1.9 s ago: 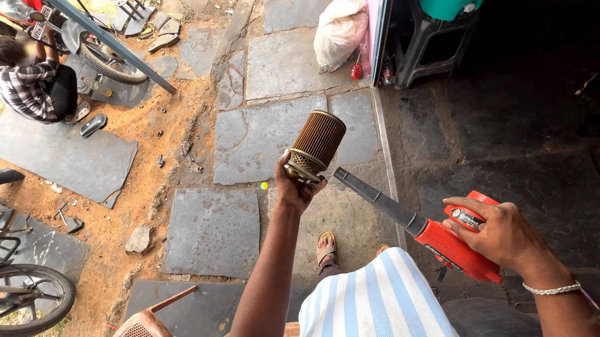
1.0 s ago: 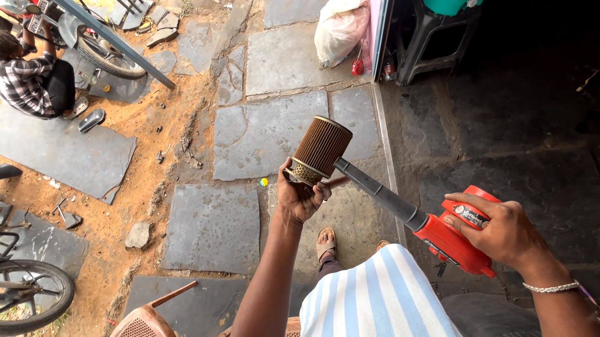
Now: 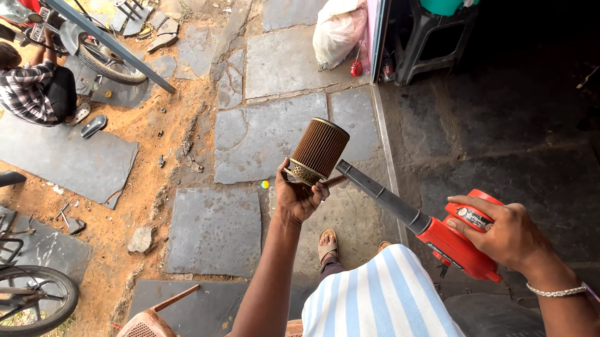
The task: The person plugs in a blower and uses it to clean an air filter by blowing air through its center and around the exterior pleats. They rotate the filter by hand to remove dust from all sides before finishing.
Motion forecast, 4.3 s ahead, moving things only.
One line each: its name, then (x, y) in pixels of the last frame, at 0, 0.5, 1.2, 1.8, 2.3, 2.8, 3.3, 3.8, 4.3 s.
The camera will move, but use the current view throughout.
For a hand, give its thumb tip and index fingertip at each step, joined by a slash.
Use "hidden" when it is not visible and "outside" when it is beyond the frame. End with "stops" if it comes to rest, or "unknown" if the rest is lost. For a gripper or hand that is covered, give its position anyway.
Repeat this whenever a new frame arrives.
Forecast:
cylindrical pleated air filter: (318, 151) (315, 154) (302, 168) (283, 185) (297, 193) (296, 190) (300, 198) (304, 203) (313, 204)
red blower with black nozzle: (445, 238) (446, 236) (455, 239) (462, 239) (453, 239) (453, 240) (453, 252) (454, 249) (459, 247)
left hand: (285, 159)/(324, 172) (287, 163)/(329, 172) (274, 161)/(318, 162) (251, 160)/(277, 164) (274, 165)/(295, 174) (268, 166)/(295, 170) (280, 160)/(299, 169) (289, 164)/(295, 177) (289, 168)/(315, 180)
right hand: (447, 223)/(455, 202) (449, 224)/(454, 201) (460, 231)/(463, 203) (468, 231)/(468, 201) (459, 235)/(458, 202) (459, 232)/(461, 204) (455, 246)/(452, 215) (460, 246)/(457, 215) (466, 240)/(464, 210)

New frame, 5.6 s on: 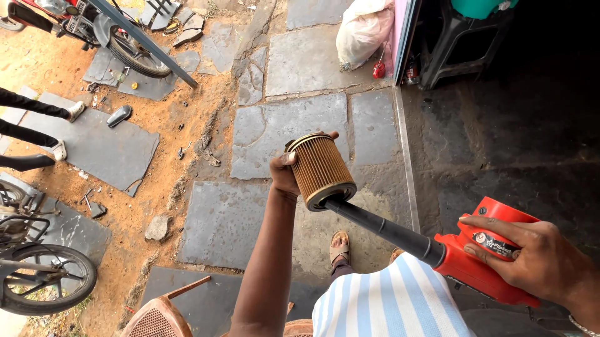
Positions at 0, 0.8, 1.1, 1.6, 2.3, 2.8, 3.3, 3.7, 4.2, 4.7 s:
cylindrical pleated air filter: (321, 171) (345, 156) (346, 154) (348, 149) (353, 146) (356, 148) (353, 150) (351, 151) (350, 145) (349, 146)
red blower with black nozzle: (459, 259) (452, 254) (451, 252) stops
left hand: (293, 155)/(324, 135) (313, 145)/(339, 119) (325, 141)/(327, 117) (315, 144)/(352, 113) (317, 145)/(324, 109) (321, 139)/(327, 114) (336, 144)/(328, 113) (334, 142)/(326, 115) (331, 144)/(326, 117) (321, 143)/(328, 117)

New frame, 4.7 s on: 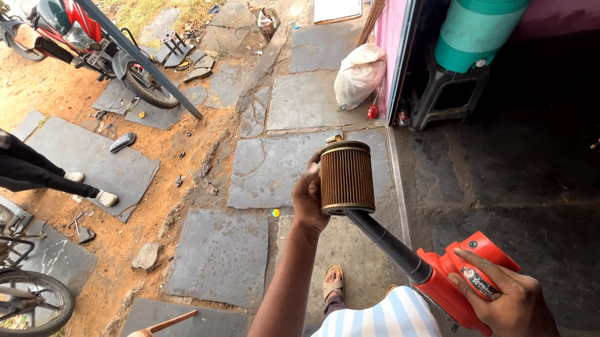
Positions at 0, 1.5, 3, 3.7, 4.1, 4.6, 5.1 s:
cylindrical pleated air filter: (346, 177) (317, 200) (342, 176) (342, 171) (324, 174) (317, 185) (313, 201)
red blower with black nozzle: (442, 281) (468, 277) (462, 291) (460, 286) (465, 284) (458, 278) (460, 281)
left hand: (320, 173)/(326, 149) (316, 212)/(311, 164) (333, 181)/(338, 175) (343, 181)/(324, 173) (345, 196)/(293, 162) (336, 206)/(290, 169) (311, 222)/(306, 169)
right hand: (451, 278)/(462, 252) (476, 281)/(476, 249) (470, 288)/(479, 257) (468, 283)/(479, 254) (475, 280)/(485, 250) (466, 272)/(472, 242) (466, 273)/(470, 242)

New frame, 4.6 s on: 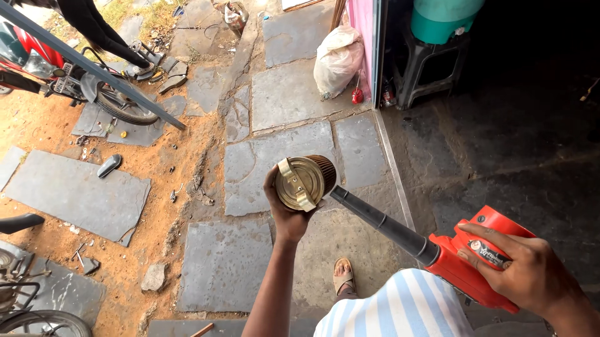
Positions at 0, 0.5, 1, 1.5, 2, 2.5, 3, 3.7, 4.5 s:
cylindrical pleated air filter: (304, 182) (301, 199) (300, 191) (311, 164) (327, 150) (321, 136) (325, 133) (318, 155) (310, 184)
red blower with black nozzle: (453, 261) (455, 265) (449, 257) (440, 252) (424, 251) (412, 237) (404, 244) (423, 256) hidden
left hand: (325, 200)/(275, 169) (301, 220)/(290, 167) (276, 193)/(299, 180) (285, 165)/(307, 154) (314, 150)/(320, 147) (313, 132)/(305, 154) (317, 131)/(318, 129) (335, 170)/(290, 142) (289, 179)/(301, 164)
right hand: (460, 255)/(465, 224) (461, 255)/(463, 224) (453, 254)/(451, 222) (441, 244)/(445, 214) (433, 238)/(438, 217) (423, 227)/(430, 208) (417, 231)/(427, 213) (432, 238)/(439, 218) unknown

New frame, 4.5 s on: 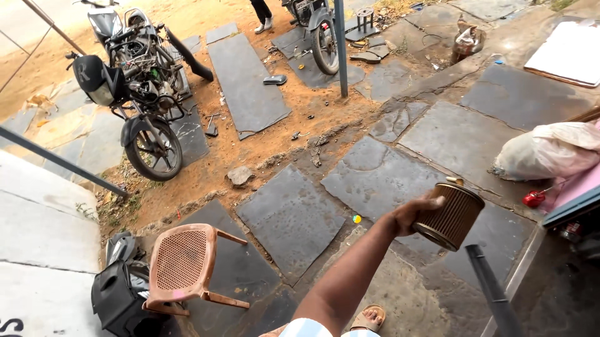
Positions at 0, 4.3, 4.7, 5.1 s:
cylindrical pleated air filter: (448, 215) (450, 223) (458, 229) (450, 235)
left hand: (438, 197)/(449, 191) (457, 243)/(444, 189) (452, 256)/(461, 205) (461, 255)/(452, 204)

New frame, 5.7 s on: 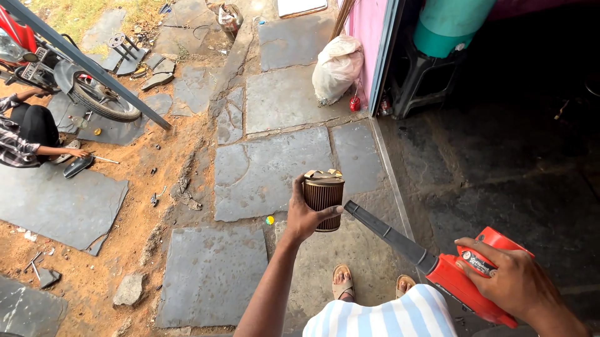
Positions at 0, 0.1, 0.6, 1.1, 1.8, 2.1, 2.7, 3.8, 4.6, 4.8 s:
cylindrical pleated air filter: (323, 201) (325, 202) (321, 193) (324, 205) (320, 213) (317, 214) (307, 214) (307, 218) (312, 217) (306, 211)
red blower with black nozzle: (451, 274) (452, 274) (446, 277) (455, 270) (456, 278) (456, 279) (463, 277) (459, 277) (459, 281) (461, 283)
left hand: (342, 211)/(309, 175) (343, 212)/(310, 176) (338, 202)/(300, 171) (336, 216)/(304, 175) (302, 214)/(311, 194) (305, 214)/(312, 197) (291, 215)/(302, 200) (284, 215)/(316, 194) (290, 204)/(320, 199) (285, 199)/(320, 194)
right hand: (459, 266)/(463, 245) (459, 265)/(462, 243) (449, 267)/(450, 243) (460, 259)/(463, 233) (459, 269)/(458, 243) (457, 266)/(456, 242) (468, 271)/(464, 244) (467, 273)/(462, 242) (466, 273)/(462, 244) (467, 277)/(465, 248)

